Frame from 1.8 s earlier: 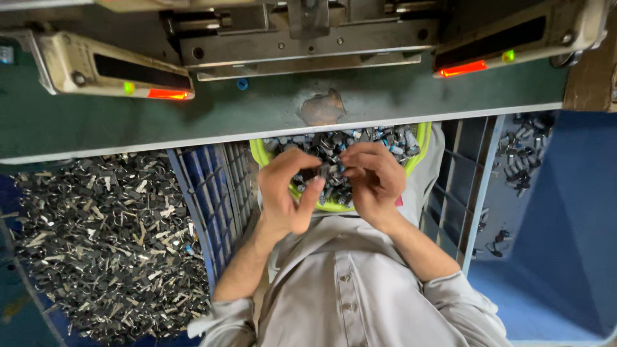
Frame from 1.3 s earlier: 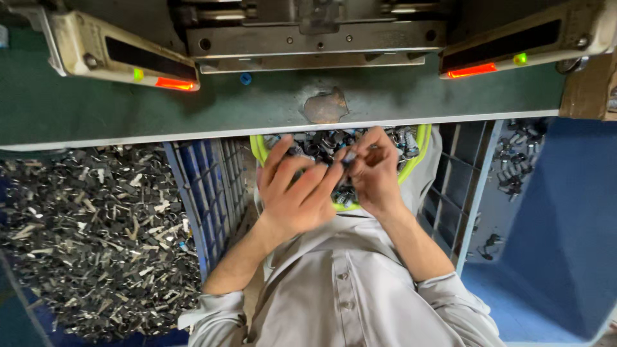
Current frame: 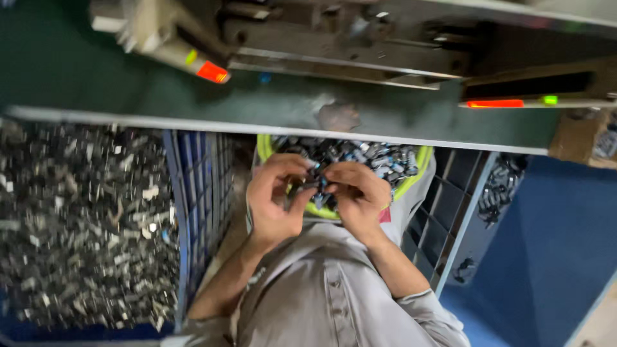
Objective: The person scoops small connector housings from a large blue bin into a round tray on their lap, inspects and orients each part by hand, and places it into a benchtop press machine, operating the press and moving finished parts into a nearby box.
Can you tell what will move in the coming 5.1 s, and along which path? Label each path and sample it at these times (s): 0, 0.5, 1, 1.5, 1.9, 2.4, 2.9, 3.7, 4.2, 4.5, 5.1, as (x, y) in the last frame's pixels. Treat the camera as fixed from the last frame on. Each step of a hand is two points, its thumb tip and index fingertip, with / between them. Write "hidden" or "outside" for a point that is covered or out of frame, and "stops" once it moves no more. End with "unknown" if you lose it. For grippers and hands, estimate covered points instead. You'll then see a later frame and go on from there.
grey connector housing with blue end: hidden hidden hidden hidden (336, 171) (346, 171) (346, 164) (361, 34) hidden hidden hidden
left hand: (309, 185)/(301, 171) (301, 184)/(308, 179) (314, 207)/(308, 190) (328, 188)/(329, 175) (324, 195)/(332, 184) (340, 193)/(334, 164) (319, 191)/(325, 176) (315, 179)/(306, 167) (269, 196)/(267, 191) (200, 209)/(199, 199) (314, 192)/(318, 190)
right hand: (331, 177)/(329, 171) (327, 170)/(345, 160) (429, 31)/(447, 40) (402, 73)/(395, 71) (356, 174)/(344, 167) (354, 171)/(353, 156) (348, 164)/(358, 156) (387, 39)/(376, 37) (328, 188)/(309, 158) (335, 173)/(329, 168) (340, 187)/(353, 178)

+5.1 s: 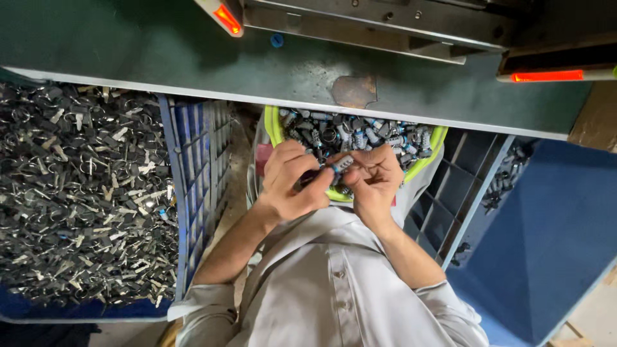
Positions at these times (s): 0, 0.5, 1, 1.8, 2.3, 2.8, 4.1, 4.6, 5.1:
grey connector housing with blue end: (342, 165) (410, 96) hidden hidden hidden hidden hidden hidden hidden
grey connector housing with blue end: hidden hidden hidden hidden hidden hidden (338, 160) (349, 152) outside
small black metal clip: hidden hidden hidden (319, 170) (145, 176) hidden hidden hidden hidden
small black metal clip: hidden hidden hidden hidden hidden hidden (323, 162) (315, 168) (306, 176)
left hand: (322, 171)/(328, 168) (304, 157)/(308, 152) (310, 154)/(308, 149) (310, 162)/(319, 154) (96, 174)/(103, 163) (293, 175)/(310, 164) (333, 168)/(330, 152) (315, 182)/(324, 170) (285, 162)/(306, 168)
right hand: (349, 167)/(362, 158) (399, 97)/(426, 84) unknown

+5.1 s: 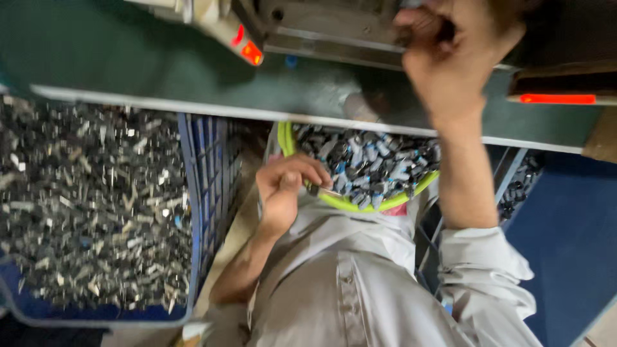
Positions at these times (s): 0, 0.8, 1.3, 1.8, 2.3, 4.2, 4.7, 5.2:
left hand: (297, 178)/(317, 181) (325, 169)/(333, 164) (301, 211)/(315, 204) (342, 153)/(336, 149) (344, 185)/(343, 171) (243, 246)/(239, 225) (321, 175)/(328, 162) (332, 178)/(345, 171)
right hand: (426, 11)/(424, 7) (353, 167)/(368, 157) (435, 47)/(456, 63) (432, 48)/(416, 50) (357, 182)/(366, 171) (356, 165)/(364, 157) unknown

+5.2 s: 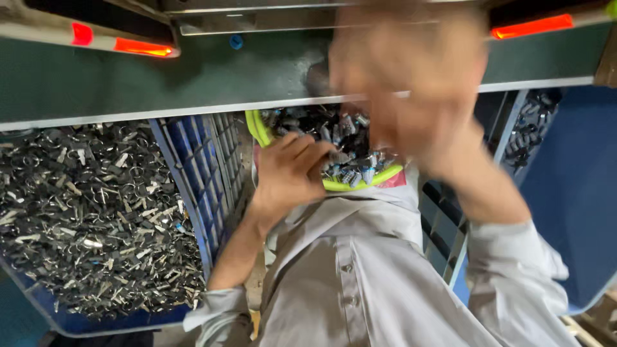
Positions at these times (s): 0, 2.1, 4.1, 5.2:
left hand: (316, 158)/(328, 149) (284, 174)/(308, 176) (328, 123)/(333, 116) (284, 170)/(296, 169)
right hand: (372, 93)/(356, 73) outside unknown

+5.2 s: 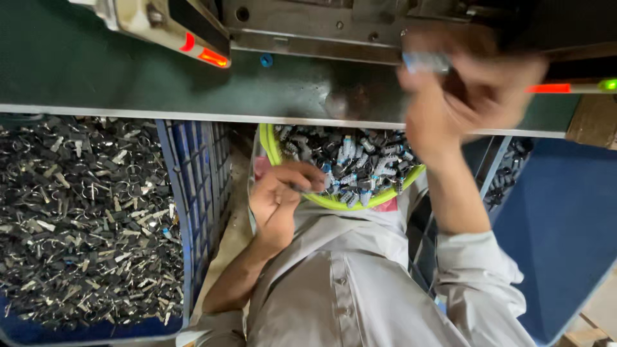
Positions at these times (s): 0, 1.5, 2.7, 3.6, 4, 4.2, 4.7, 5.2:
grey connector housing with blue end: hidden (402, 139) outside hidden hidden hidden hidden hidden
grey connector housing with blue end: hidden hidden (321, 176) (375, 137) outside outside hidden hidden
grey connector housing with blue end: hidden hidden hidden hidden (325, 167) (316, 167) (326, 157) (351, 141)
left hand: (295, 186)/(304, 186) (292, 189)/(291, 186) (316, 196)/(325, 188) (306, 173)/(303, 162) (292, 191)/(308, 182) (308, 174)/(297, 168) (314, 160)/(305, 146) (299, 199)/(300, 186)
right hand: (428, 42)/(453, 43) (392, 149)/(416, 132) (397, 7)/(395, 9) (368, 133)/(388, 122) (413, 15)/outside (409, 8)/outside (345, 153)/(349, 147) (351, 140)/(364, 134)

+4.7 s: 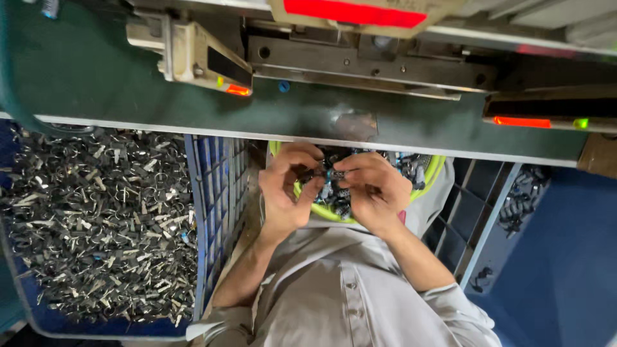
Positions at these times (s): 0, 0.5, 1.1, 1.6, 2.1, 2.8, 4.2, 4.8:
grey connector housing with blue end: (334, 175) (359, 161) (424, 168) hidden hidden hidden hidden hidden
grey connector housing with blue end: hidden hidden hidden hidden (331, 185) (351, 171) (381, 19) (383, 21)
grey connector housing with blue end: hidden hidden hidden hidden hidden hidden (321, 167) (342, 155)
left hand: (322, 177)/(314, 165) (304, 212)/(305, 201) (347, 177)/(346, 169) (357, 181)/(362, 172) (328, 208)/(330, 198) (341, 181)/(337, 169) (337, 176)/(328, 163) (327, 166)/(321, 164)
right hand: (353, 172)/(355, 167) (359, 160)/(372, 155) (418, 166)/(441, 163) (375, 101)/(374, 66) (364, 77)/(361, 33) (358, 173)/(374, 165) (399, 21)/(393, 21) (351, 149)/(354, 143)

